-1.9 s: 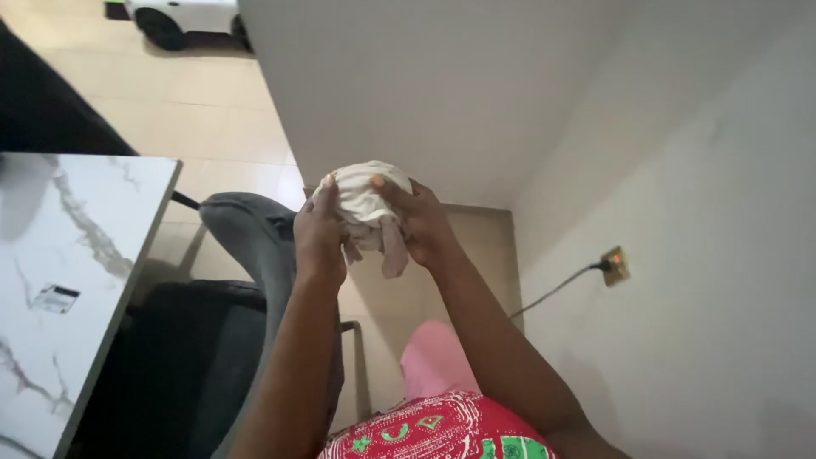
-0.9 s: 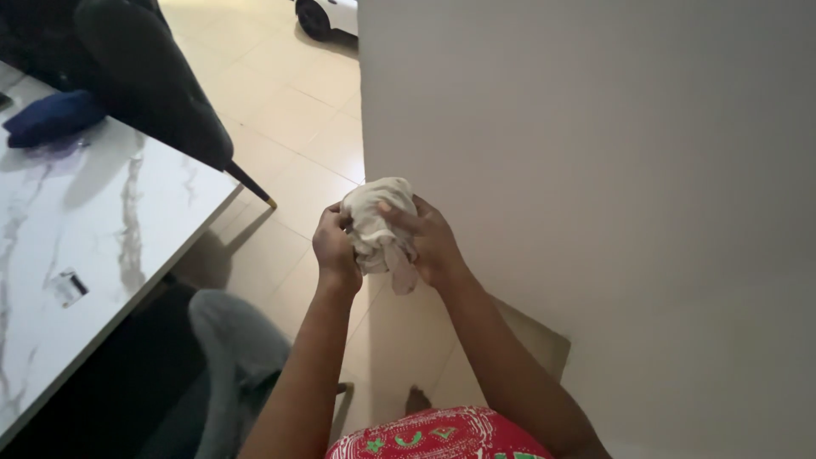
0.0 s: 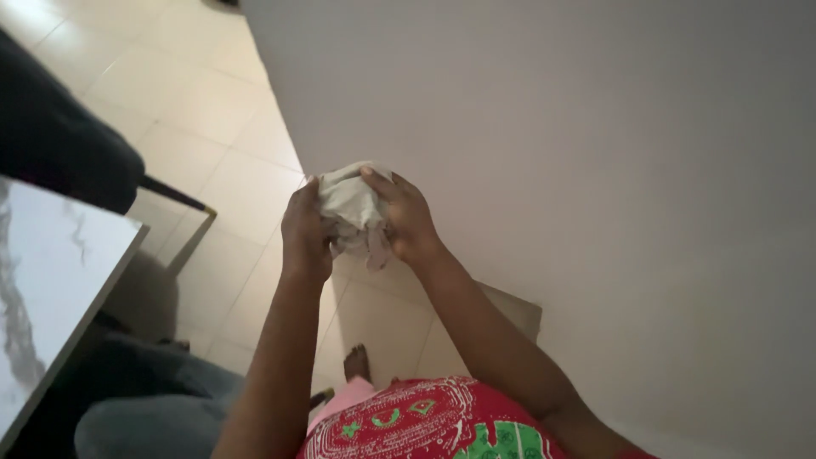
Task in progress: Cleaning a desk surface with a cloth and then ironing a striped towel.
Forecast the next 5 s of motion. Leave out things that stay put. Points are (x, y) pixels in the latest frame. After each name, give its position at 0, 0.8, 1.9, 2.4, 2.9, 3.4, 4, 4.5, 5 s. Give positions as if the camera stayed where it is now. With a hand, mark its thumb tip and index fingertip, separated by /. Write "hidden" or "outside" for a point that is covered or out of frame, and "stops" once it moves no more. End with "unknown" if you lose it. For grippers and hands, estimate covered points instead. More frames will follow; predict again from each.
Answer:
off-white cleaning cloth: (352, 207) (355, 175) (299, 169) (183, 184) (78, 191) (4, 199) (19, 254) (45, 271) (9, 277)
left hand: (310, 180)/(327, 182) (332, 134)/(345, 143) (254, 153)/(252, 161) (132, 174)/(140, 175) (12, 193)/(34, 189) outside (72, 307)/(60, 331) (76, 320)/(31, 338) (50, 332)/(8, 349)
right hand: (369, 170)/(358, 170) (371, 134)/(367, 137) (295, 141)/(286, 133) (166, 150)/(161, 145) (68, 166)/(73, 149) (7, 150)/outside (42, 215)/(32, 220) (89, 267)/(59, 277) (35, 293)/outside

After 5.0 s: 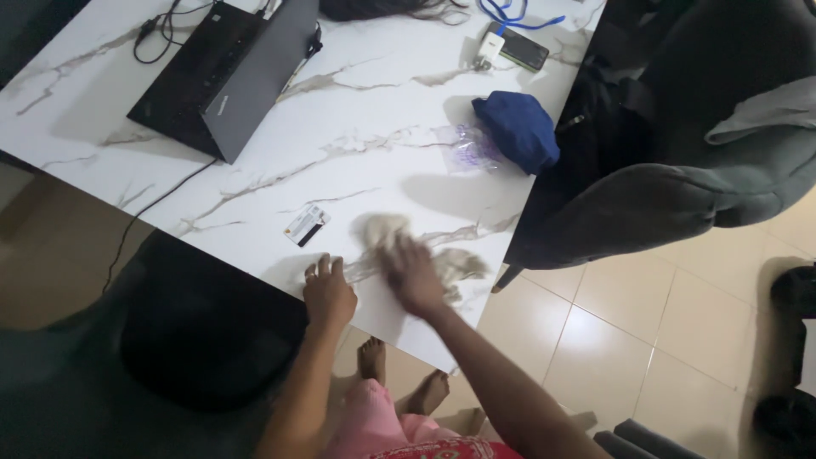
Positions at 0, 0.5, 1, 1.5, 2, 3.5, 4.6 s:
off-white cleaning cloth: (405, 251) (419, 225) (462, 240) (385, 267) (366, 251) (380, 178) (395, 198)
left hand: (349, 288)/(338, 258) (326, 280)/(321, 261) (321, 273)/(321, 260) (339, 267)/(332, 250) (351, 244)/(338, 233) (242, 191)/(213, 154) (346, 245)/(309, 215)
right hand: (389, 273)/(384, 242) (401, 248)/(401, 217) (436, 259)/(438, 246) (400, 278)/(420, 238) (383, 277)/(372, 249) (376, 213)/(376, 184) (377, 237)/(394, 202)

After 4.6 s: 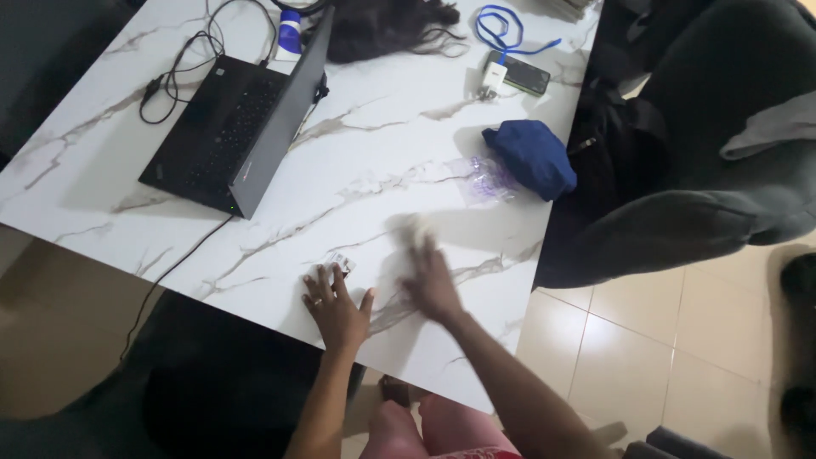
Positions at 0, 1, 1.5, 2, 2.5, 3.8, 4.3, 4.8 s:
off-white cleaning cloth: (416, 240) (462, 255) (414, 280) (496, 265) (545, 246) (642, 113) (626, 165) (647, 123)
blue denim garment: (530, 157) (530, 157) (530, 157) (530, 157) (530, 157) (549, 146) (561, 138) (576, 173)
left hand: (369, 292)/(330, 265) (360, 295)/(338, 270) (383, 283)/(353, 258) (481, 279)/(458, 254) (509, 274)/(494, 256) (561, 161)/(524, 157) (536, 122)/(556, 123) (578, 142)/(554, 152)
right hand: (400, 281)/(414, 244) (468, 284)/(463, 260) (446, 311)/(430, 293) (521, 298)/(505, 273) (563, 276)/(548, 259) (650, 108)/(633, 100) (617, 134)/(607, 131) (653, 114)/(643, 99)

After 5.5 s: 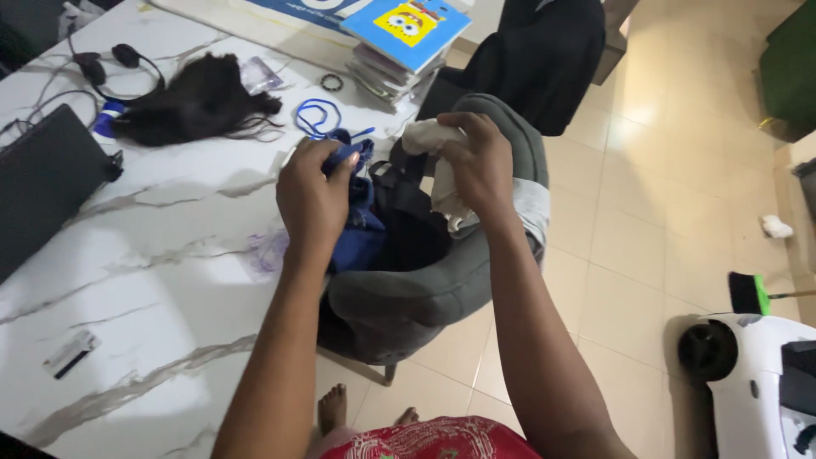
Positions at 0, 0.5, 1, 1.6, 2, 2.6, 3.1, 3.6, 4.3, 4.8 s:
off-white cleaning cloth: (441, 156) (488, 158) (419, 182) (372, 167) (303, 185) (287, 241) (283, 223) (283, 204) (263, 214) (230, 212)
blue denim garment: (353, 214) (411, 250) (418, 257) (416, 274) (439, 267) stops
clear purple plastic wrapper: (268, 252) (268, 252) (268, 252) (268, 252) (268, 252) (268, 252) (268, 252) (268, 252) (228, 282) (186, 286)
left hand: (355, 157)/(338, 146) (512, 344)/(512, 328) (503, 396)/(507, 381) (429, 292)/(418, 254) (296, 271)/(286, 259) (260, 311)/(244, 283) (252, 293)/(234, 260) (233, 281)/(226, 238) (209, 270)/(196, 272) (156, 277)/(136, 278)
right hand: (448, 148)/(442, 120) (499, 150)/(495, 119) (426, 174)/(416, 146) (384, 162)/(371, 131) (298, 172)/(285, 148) (278, 266)/(282, 245) (282, 254)/(284, 229) (280, 237)/(283, 211) (263, 241)/(267, 217) (222, 250)/(225, 226)

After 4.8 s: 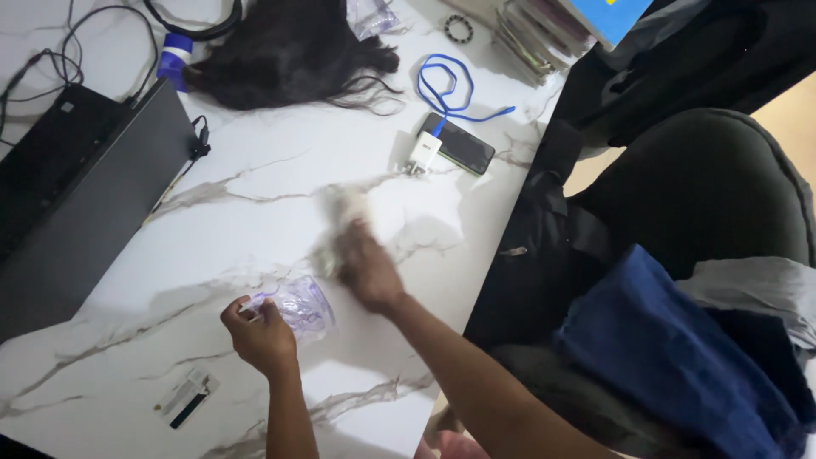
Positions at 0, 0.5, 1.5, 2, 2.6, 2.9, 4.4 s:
off-white cleaning cloth: (349, 219) (463, 213) (390, 302) (506, 328) (741, 355) (753, 326) outside
left hand: (269, 303)/(245, 302) (284, 312)/(237, 298) (363, 297)/(340, 280) (481, 317)/(448, 282) (765, 360)/(694, 309) (761, 325)/(753, 289) outside/(801, 205)
right hand: (342, 270)/(341, 237) (443, 237)/(461, 212) (390, 324)/(386, 312) (529, 319)/(514, 289) outside/(765, 305) outside outside

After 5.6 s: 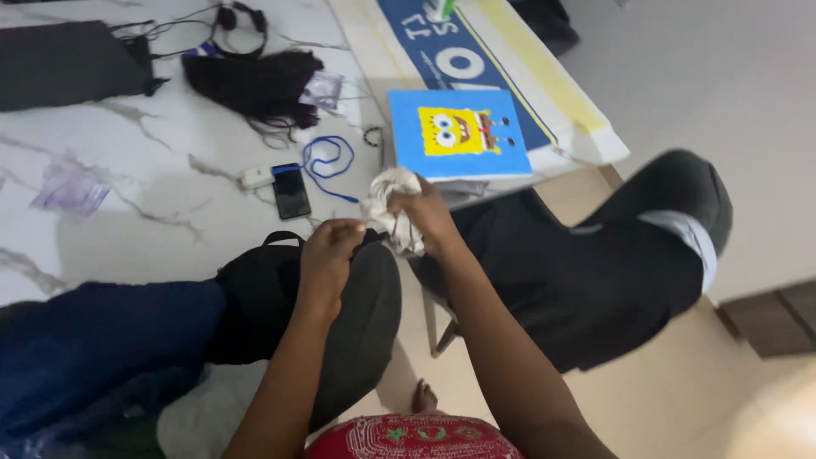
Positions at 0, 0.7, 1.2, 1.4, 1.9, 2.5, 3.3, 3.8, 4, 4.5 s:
off-white cleaning cloth: (393, 208) (347, 218) (362, 216) (358, 216) (281, 294) (241, 342) (295, 204) (315, 173) (327, 160) (338, 156)
grey upholstered chair: (242, 370) (242, 370) (253, 373) (251, 375) outside outside (119, 435) (119, 435) hidden hidden
left hand: (361, 230)/(361, 225) (312, 290)/(305, 297) (313, 340)/(320, 354) (306, 342)/(312, 353) (116, 458)/outside (96, 399)/(87, 401) (260, 214)/(289, 215) (303, 176)/(305, 170) (311, 175)/(310, 175) (303, 179)/(267, 150)
right hand: (396, 202)/(396, 177) (350, 237)/(344, 201) (363, 226)/(353, 213) (356, 225)/(349, 213) (277, 306)/(273, 283) (232, 353)/(230, 322) (291, 166)/(286, 173) (313, 155)/(316, 159) (333, 151)/(335, 149) (338, 146)/(345, 147)

